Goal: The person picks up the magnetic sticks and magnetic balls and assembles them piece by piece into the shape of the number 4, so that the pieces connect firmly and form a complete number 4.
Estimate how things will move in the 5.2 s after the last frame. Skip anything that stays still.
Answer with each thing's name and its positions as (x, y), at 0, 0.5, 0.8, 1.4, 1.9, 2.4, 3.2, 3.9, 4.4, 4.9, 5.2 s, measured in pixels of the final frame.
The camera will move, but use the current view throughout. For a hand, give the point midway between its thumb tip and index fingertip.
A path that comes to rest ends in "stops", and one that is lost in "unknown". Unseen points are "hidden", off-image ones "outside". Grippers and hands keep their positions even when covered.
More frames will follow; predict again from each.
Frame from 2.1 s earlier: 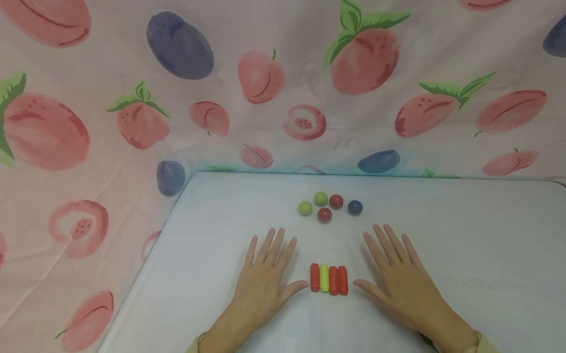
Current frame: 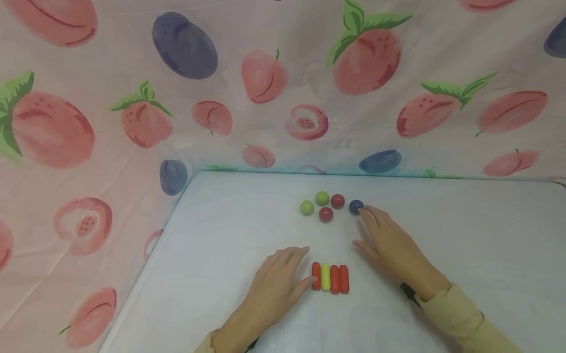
red magnetic stick: (317, 276) (317, 276) (317, 276) (317, 276) (317, 276) (317, 276) (316, 277) (315, 278) (310, 276) (305, 270) (305, 267)
left hand: (313, 265) (317, 266) (318, 267) (320, 269) (321, 274) (321, 278) (321, 278) (321, 279) (315, 276) (311, 271) (311, 267)
right hand: (358, 228) (357, 221) (356, 217) (354, 213) stops

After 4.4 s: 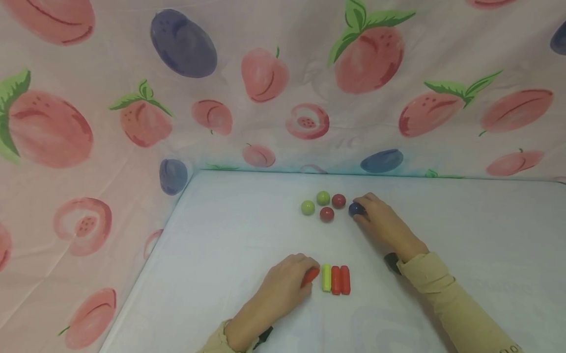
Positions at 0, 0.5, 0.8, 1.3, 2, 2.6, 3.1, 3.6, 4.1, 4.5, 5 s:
red magnetic stick: (310, 277) (306, 271) (305, 267) (304, 260) (310, 253) (312, 247) (315, 245) (317, 245) stops
blue magnetic ball: (356, 209) (356, 210) (356, 211) (354, 211) (353, 218) (347, 227) (339, 233) (335, 238) (335, 238) stops
left hand: (316, 277) (312, 272) (311, 268) (309, 260) (316, 254) (318, 247) (321, 245) stops
right hand: (356, 210) (356, 210) (356, 211) (355, 212) (353, 221) (347, 232) (340, 239) (335, 244) stops

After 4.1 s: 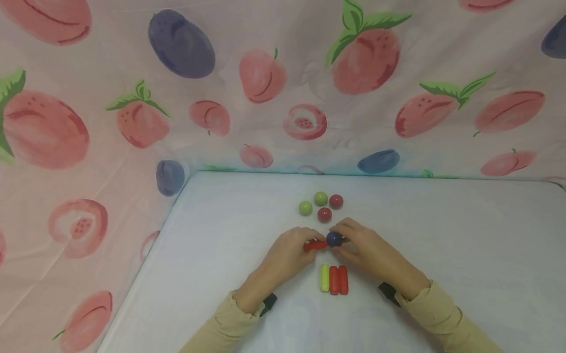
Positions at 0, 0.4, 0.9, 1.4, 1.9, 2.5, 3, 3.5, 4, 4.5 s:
red magnetic stick: (316, 245) (317, 244) (319, 244) (323, 243) (327, 243) stops
blue magnetic ball: (333, 238) (334, 238) (337, 239) (342, 239) (345, 239) stops
left hand: (321, 246) (322, 245) (322, 245) (317, 244) (314, 240) (306, 227) (304, 215) (305, 207) stops
right hand: (334, 244) (334, 244) (336, 245) (341, 244) (345, 244) stops

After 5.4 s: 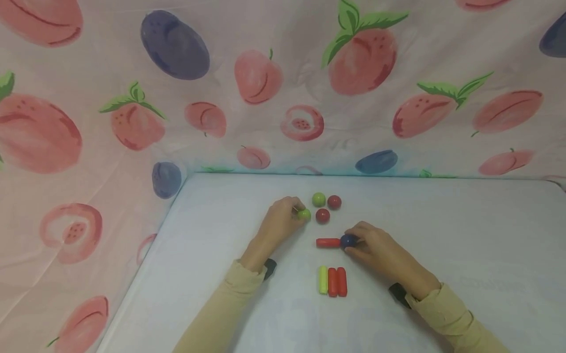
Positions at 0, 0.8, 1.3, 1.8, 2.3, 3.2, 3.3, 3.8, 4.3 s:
green magnetic ball: (304, 216) (302, 222) (301, 229) (305, 235) (307, 237) stops
left hand: (306, 214) (305, 221) (304, 228) (308, 235) (310, 237) stops

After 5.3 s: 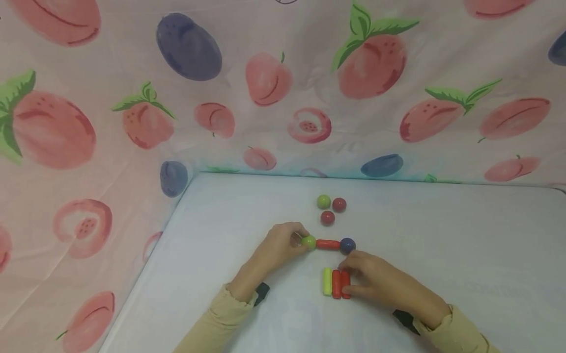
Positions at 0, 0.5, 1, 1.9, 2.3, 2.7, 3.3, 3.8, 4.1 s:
red magnetic stick: (346, 283) (346, 283) (346, 284) (344, 283) (343, 281) (342, 275) (337, 259) (332, 249) (329, 244)
right hand: (341, 284) (342, 284) (342, 284) (339, 279) (339, 275) (339, 269) (335, 253) (330, 243) (328, 238)

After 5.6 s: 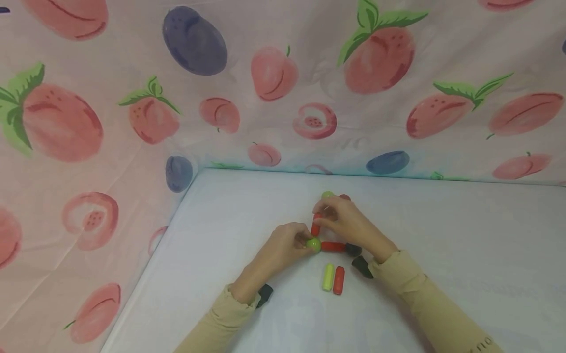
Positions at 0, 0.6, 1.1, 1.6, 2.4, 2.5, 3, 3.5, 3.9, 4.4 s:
right hand: (316, 219) (315, 219) (314, 219) (314, 220) (320, 227) (321, 229) (323, 247) (325, 260) (327, 270) (328, 278)

